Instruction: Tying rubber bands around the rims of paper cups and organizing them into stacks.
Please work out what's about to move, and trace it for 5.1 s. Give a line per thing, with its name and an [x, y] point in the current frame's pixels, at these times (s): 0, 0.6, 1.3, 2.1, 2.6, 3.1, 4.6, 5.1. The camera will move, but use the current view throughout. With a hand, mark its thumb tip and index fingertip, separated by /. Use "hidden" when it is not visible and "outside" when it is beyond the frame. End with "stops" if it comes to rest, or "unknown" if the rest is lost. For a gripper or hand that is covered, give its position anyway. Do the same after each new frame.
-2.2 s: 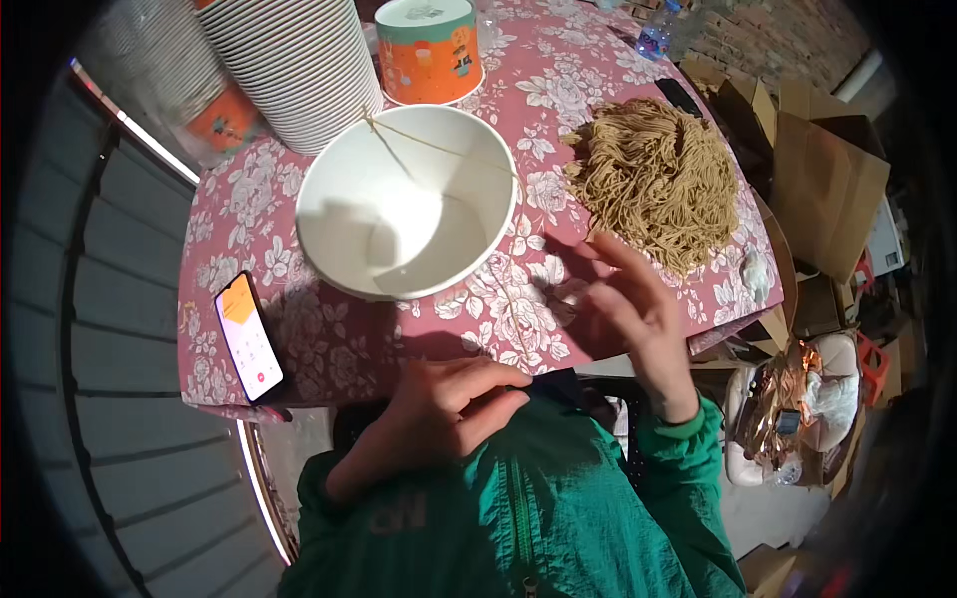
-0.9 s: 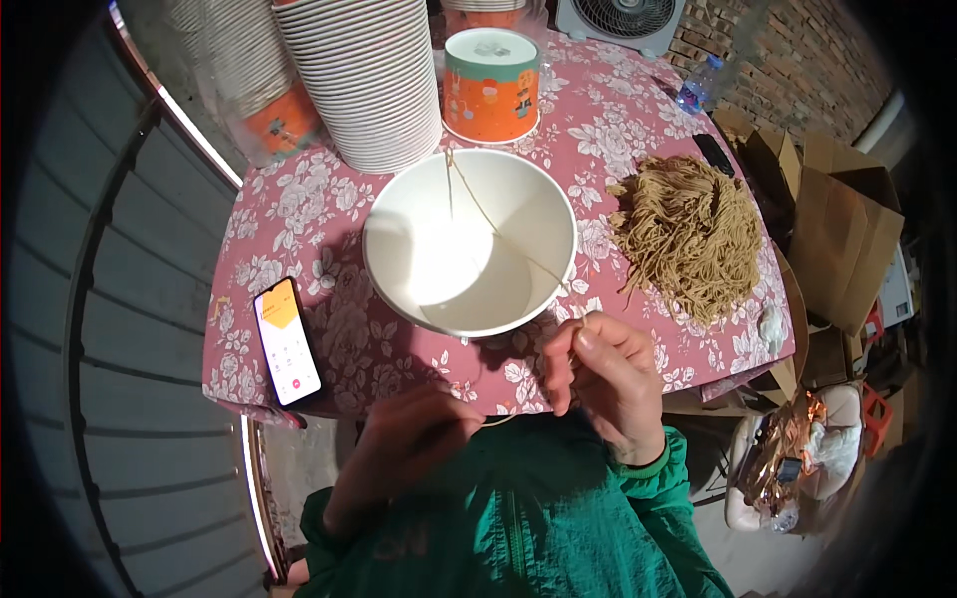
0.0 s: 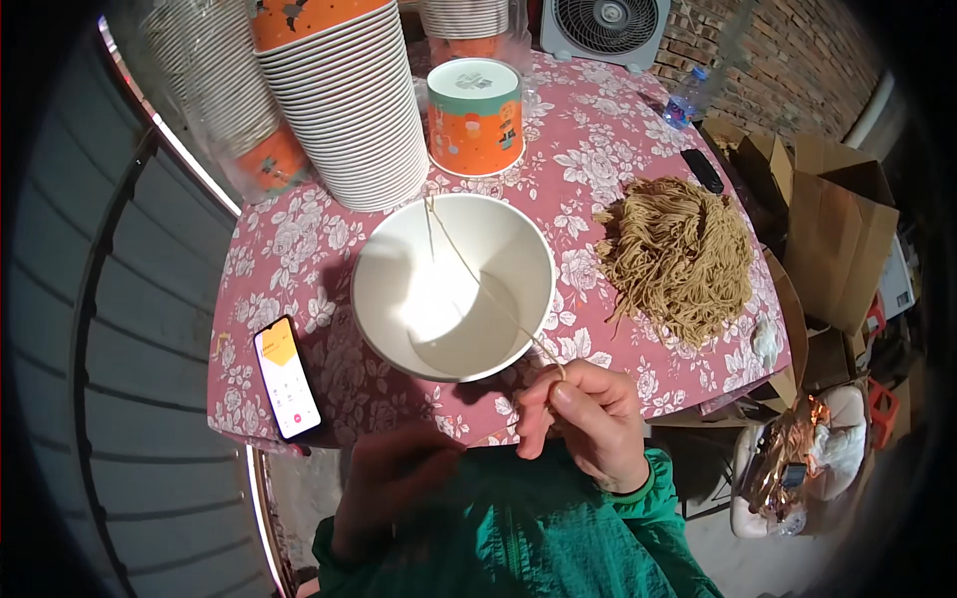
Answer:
orange paper bucket with white interior: [453, 287] [453, 287] [453, 287] [450, 286] [453, 264] [464, 270] [446, 282] [446, 282]
tan string: [520, 326] [542, 309] [524, 296] [522, 280] [509, 274] [518, 278] [515, 298] [514, 288]
left hand: [449, 462]/[455, 450] [517, 450]/[519, 444] [421, 386]/[424, 345] [451, 374]/[457, 354] [467, 341]/[475, 323] [480, 349]/[486, 347] [492, 399]/[497, 389] [492, 402]/[502, 382]
right hand: [557, 385]/[523, 398] [517, 455]/[519, 417] [514, 392]/[530, 392] [496, 373]/[513, 375] [495, 368]/[510, 368] [501, 366]/[513, 362] [501, 387]/[515, 372] [507, 382]/[517, 368]

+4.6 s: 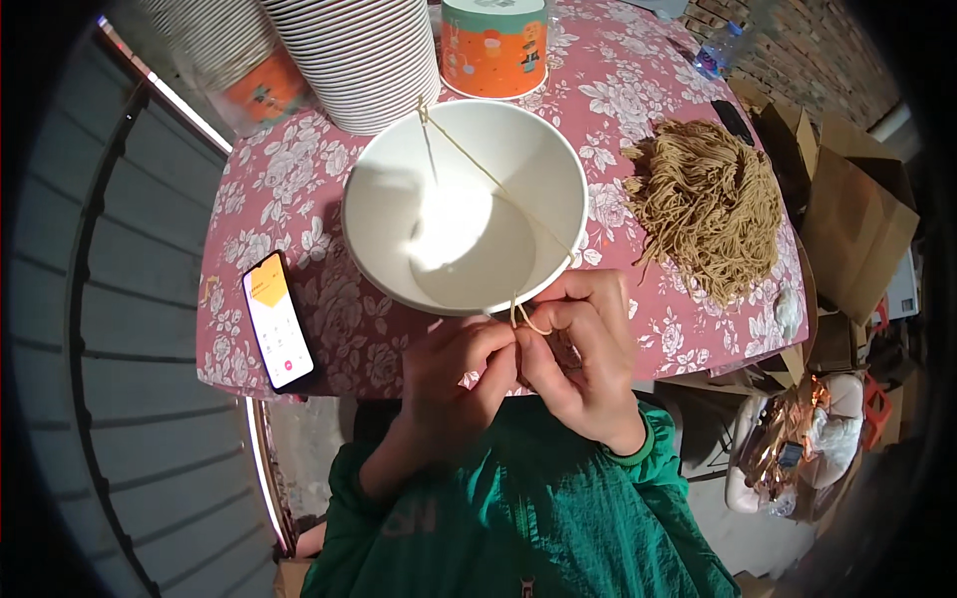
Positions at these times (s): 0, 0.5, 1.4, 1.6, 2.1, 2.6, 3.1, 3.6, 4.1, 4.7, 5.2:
orange paper bucket with white interior: [465, 208] [465, 208] [481, 179] [481, 178] [482, 172] [483, 173] [462, 179] [484, 177] [471, 173] [462, 172] [442, 174]
tan string: [541, 229] [542, 217] [543, 224] [531, 233] [538, 219] [535, 214] [521, 216] [524, 215] [475, 199] [472, 189] [454, 185]
left hand: [508, 345]/[516, 334] [509, 349]/[522, 326] [475, 296]/[483, 287] [488, 302]/[481, 285] [487, 296]/[494, 280] [498, 311]/[488, 295] [486, 327]/[483, 306] [487, 321]/[481, 311] [417, 302]/[410, 287] [429, 286]/[418, 277] [388, 270]/[385, 265]
right hand: [521, 332]/[539, 316] [528, 327]/[541, 311] [526, 328]/[542, 310] [506, 347]/[522, 325] [525, 325]/[541, 299] [516, 306]/[526, 286] [502, 322]/[507, 298] [505, 319]/[522, 305] [447, 280]/[447, 251] [445, 268]/[444, 244] [431, 285]/[413, 255]

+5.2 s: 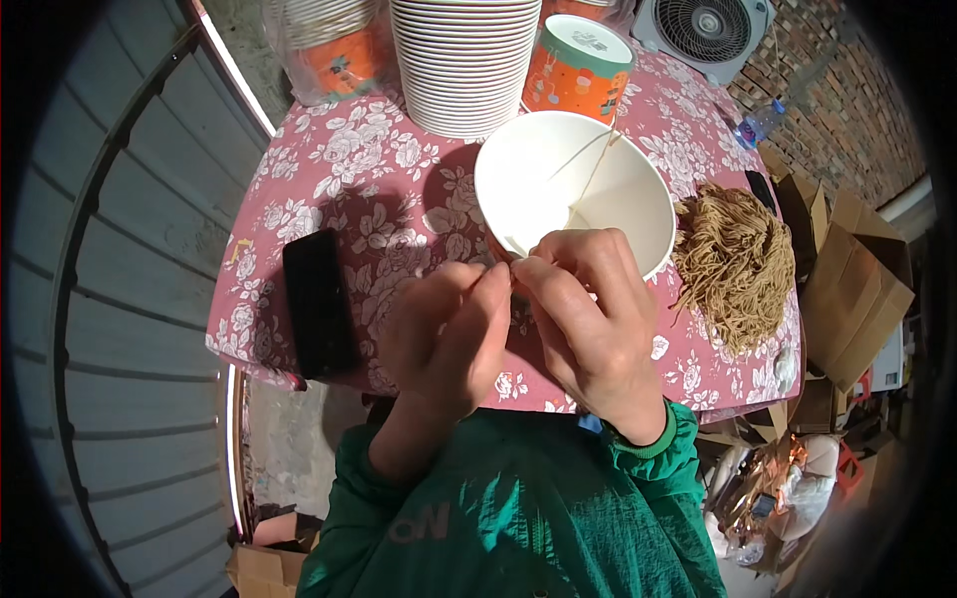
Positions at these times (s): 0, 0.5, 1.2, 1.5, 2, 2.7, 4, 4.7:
tan string: [576, 209] [554, 203] [561, 220] [576, 228] [569, 227] [573, 230] [560, 213] [588, 240]
left hand: [488, 272]/[496, 267] [499, 292]/[499, 286] [518, 314]/[526, 309] [526, 324]/[530, 313] [519, 311]/[523, 306] [536, 295]/[544, 298] [516, 271]/[520, 270] [519, 275]/[527, 279]
right hand: [528, 295]/[528, 263] [532, 297]/[533, 267] [547, 320]/[566, 300] [557, 324]/[571, 308] [551, 330]/[564, 320] [552, 330]/[563, 321] [573, 285]/[562, 256] [578, 335]/[595, 309]

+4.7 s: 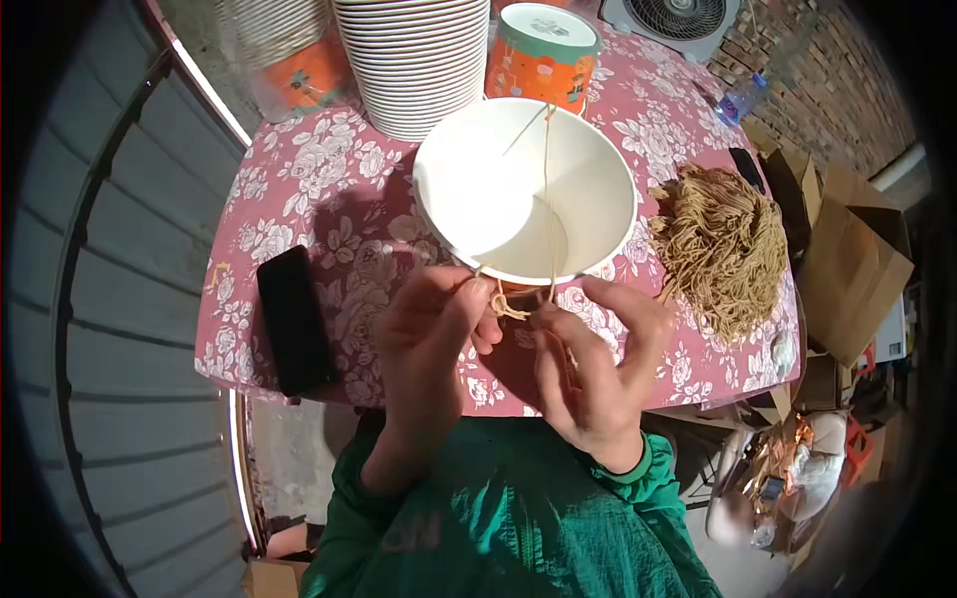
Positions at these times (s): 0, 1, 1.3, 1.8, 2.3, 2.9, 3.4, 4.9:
tan string: [549, 239] [522, 208] [521, 208] [510, 209] [512, 207] [540, 178] [562, 175] hidden
left hand: [476, 283]/[487, 286] [447, 265]/[454, 274] [441, 256]/[449, 266] [437, 245]/[436, 245] [441, 263]/[438, 264] [495, 307]/[476, 258] [496, 285]/[487, 251] [470, 290]/[474, 254]
right hand: [548, 339]/[560, 313] [484, 320]/[490, 308] [476, 322]/[485, 311] [481, 338]/[487, 334] [557, 317]/[562, 268] [500, 275]/[505, 258] [520, 281]/[513, 227] [596, 276]/[599, 215]

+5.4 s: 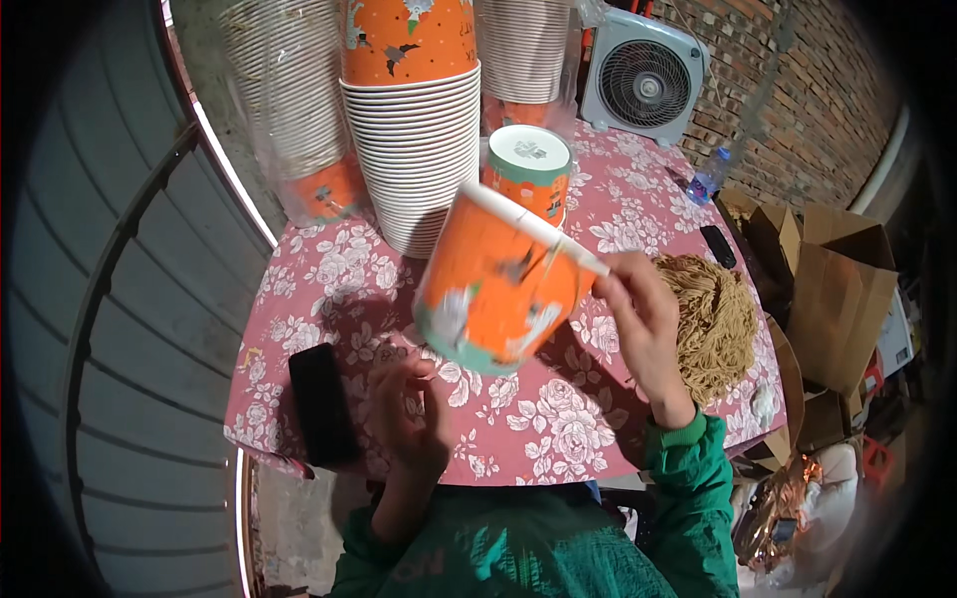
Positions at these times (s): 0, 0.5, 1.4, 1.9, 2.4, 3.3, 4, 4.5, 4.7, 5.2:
orange paper bucket with white interior: [505, 281] [549, 134] [526, 183] stops
orange paper bucket with white interior: [408, 34] [408, 34] [408, 34] [408, 34] [407, 28] outside outside [522, 344] [538, 392] [540, 362]
left hand: [426, 380]/[418, 361] [432, 382]/[424, 362] [439, 385]/[431, 366] [353, 402]/[341, 372] [372, 35]/[351, 35] outside [405, 58]/outside [426, 360]/[396, 294] [473, 347]/[471, 308] [497, 292]/[516, 272]
right hand: [599, 283]/[600, 275] [582, 184]/[570, 181] [526, 103]/[530, 104] outside [462, 12]/[443, 29] [418, 59]/[502, 3] [481, 86]/outside [608, 276]/[599, 248] [611, 329]/[616, 327] [580, 298]/[577, 313]

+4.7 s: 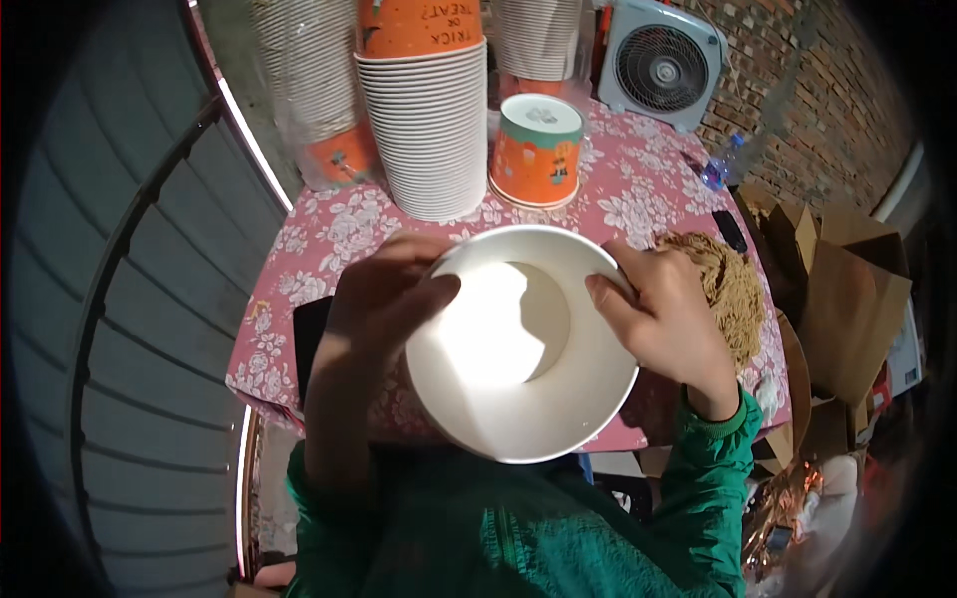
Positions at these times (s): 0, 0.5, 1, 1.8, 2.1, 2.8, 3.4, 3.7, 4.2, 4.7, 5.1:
orange paper bucket with white interior: [522, 342] [533, 322] [496, 268] [530, 368] [538, 326] [513, 347] [533, 333] [529, 323] [529, 322] [521, 335] [533, 308]
left hand: [455, 286]/[459, 252] [490, 245]/[513, 231] [413, 255]/[423, 223] [498, 289]/[508, 266] [470, 259]/[482, 247] [462, 272]/[477, 257] [473, 285]/[488, 264] [461, 279]/[473, 260] [465, 281]/[481, 252] [468, 276]/[480, 259] [444, 280]/[473, 253]
right hand: [600, 285]/[607, 285] [576, 260]/[574, 278] [606, 242]/[582, 229] [564, 291]/[546, 268] [612, 272]/[603, 257] [569, 291]/[551, 283] [595, 269]/[574, 262] [601, 265]/[580, 264] [598, 265]/[579, 270] [590, 276]/[572, 275] [575, 241]/[571, 243]

